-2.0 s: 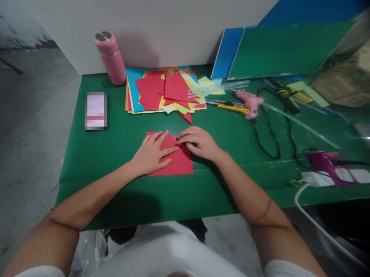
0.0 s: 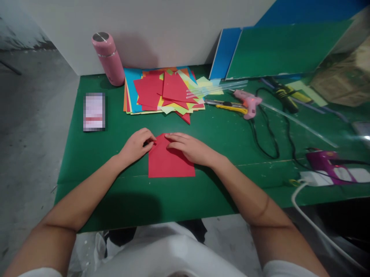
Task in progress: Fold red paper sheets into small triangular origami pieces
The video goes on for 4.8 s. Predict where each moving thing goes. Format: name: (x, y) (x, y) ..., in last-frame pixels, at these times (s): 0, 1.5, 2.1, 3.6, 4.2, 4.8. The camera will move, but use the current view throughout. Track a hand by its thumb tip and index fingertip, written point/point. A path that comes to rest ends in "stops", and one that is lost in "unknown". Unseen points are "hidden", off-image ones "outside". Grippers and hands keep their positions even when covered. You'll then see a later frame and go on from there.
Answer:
left hand: (152, 142)/(155, 143) (157, 144)/(162, 143) (159, 144)/(164, 144) (162, 142)/(164, 133) stops
right hand: (180, 146)/(166, 148) (179, 146)/(166, 148) (179, 147)/(165, 148) (180, 144)/(169, 135) stops

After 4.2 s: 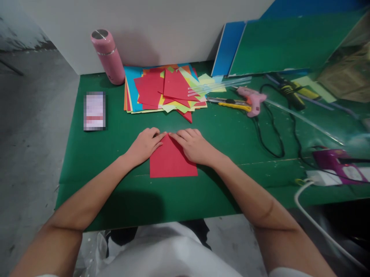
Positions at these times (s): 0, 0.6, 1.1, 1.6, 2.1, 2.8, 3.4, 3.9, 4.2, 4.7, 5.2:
red paper sheet: (172, 156) (172, 156) (172, 156) (172, 156) (173, 157) (174, 160) (176, 147) (169, 139) (168, 141) (166, 142) (165, 143)
left hand: (163, 142)/(166, 134) (162, 142)/(165, 134) (157, 144)/(156, 140) (154, 144)/(148, 142) (158, 148)/(159, 146) (166, 158)/(168, 155) (167, 161)/(171, 162) (169, 163)/(172, 161) (164, 157)/(173, 162) (170, 158)/(167, 155) (171, 161)/(173, 152)
right hand: (181, 143)/(169, 134) (181, 144)/(168, 134) (180, 144)/(168, 134) (180, 144)/(168, 133) (182, 144)/(169, 134) (174, 149)/(172, 142) (171, 162)/(158, 143) (176, 148)/(173, 125) (175, 147)/(175, 123) (167, 156)/(172, 125) (185, 133)/(183, 117)

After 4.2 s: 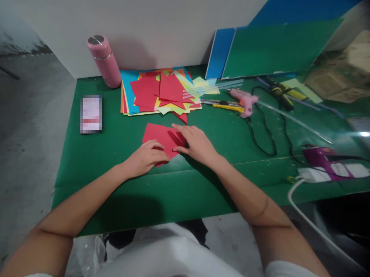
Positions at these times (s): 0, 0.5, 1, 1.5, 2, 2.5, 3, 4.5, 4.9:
left hand: (161, 158)/(170, 163) (166, 159)/(164, 156) (168, 162)/(170, 153) (168, 164)/(173, 149) (173, 162)/(178, 154) (172, 163)/(167, 137) (176, 162)/(173, 137) (175, 162)/(168, 141) (174, 162)/(169, 142)
right hand: (172, 148)/(171, 125) (164, 157)/(168, 126) (181, 134)/(178, 119) (178, 137)/(175, 121) (178, 133)/(181, 119) (172, 141)/(172, 142) (175, 149)/(168, 148) (178, 153)/(167, 147) (178, 152)/(168, 148)

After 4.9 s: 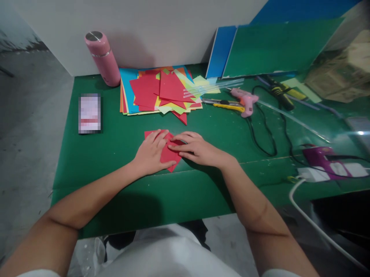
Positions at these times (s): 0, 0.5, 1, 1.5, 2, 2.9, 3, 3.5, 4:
right hand: (179, 153)/(168, 148) (181, 141)/(173, 138) (175, 141)/(167, 133) (174, 143)/(167, 134) (174, 143)/(166, 134) (173, 143)/(168, 134) (173, 143)/(168, 133) (197, 139)/(181, 145) (200, 142)/(191, 150)

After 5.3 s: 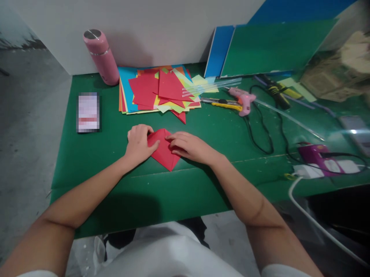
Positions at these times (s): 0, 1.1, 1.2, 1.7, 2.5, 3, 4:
left hand: (157, 139)/(152, 133) (165, 149)/(167, 150) stops
right hand: (172, 150)/(170, 150) (172, 151)/(168, 149) (172, 151)/(168, 150) (172, 152)/(168, 150) (177, 140)/(171, 138) (172, 137)/(165, 134) (174, 143)/(165, 138)

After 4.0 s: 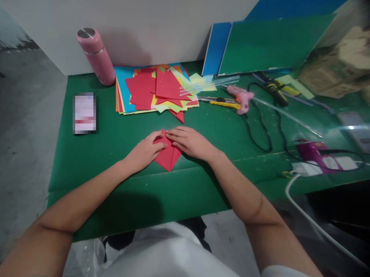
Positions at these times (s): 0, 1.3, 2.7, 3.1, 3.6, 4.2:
left hand: (162, 149)/(165, 147) (162, 148)/(163, 148) (151, 146)/(154, 147) (152, 144)/(160, 140) (157, 143)/(163, 139) (158, 142)/(163, 137)
right hand: (172, 143)/(163, 138) (169, 139)/(161, 137) (171, 139)/(161, 129) (172, 138)/(162, 130) (169, 141)/(160, 139) (168, 141)/(160, 139)

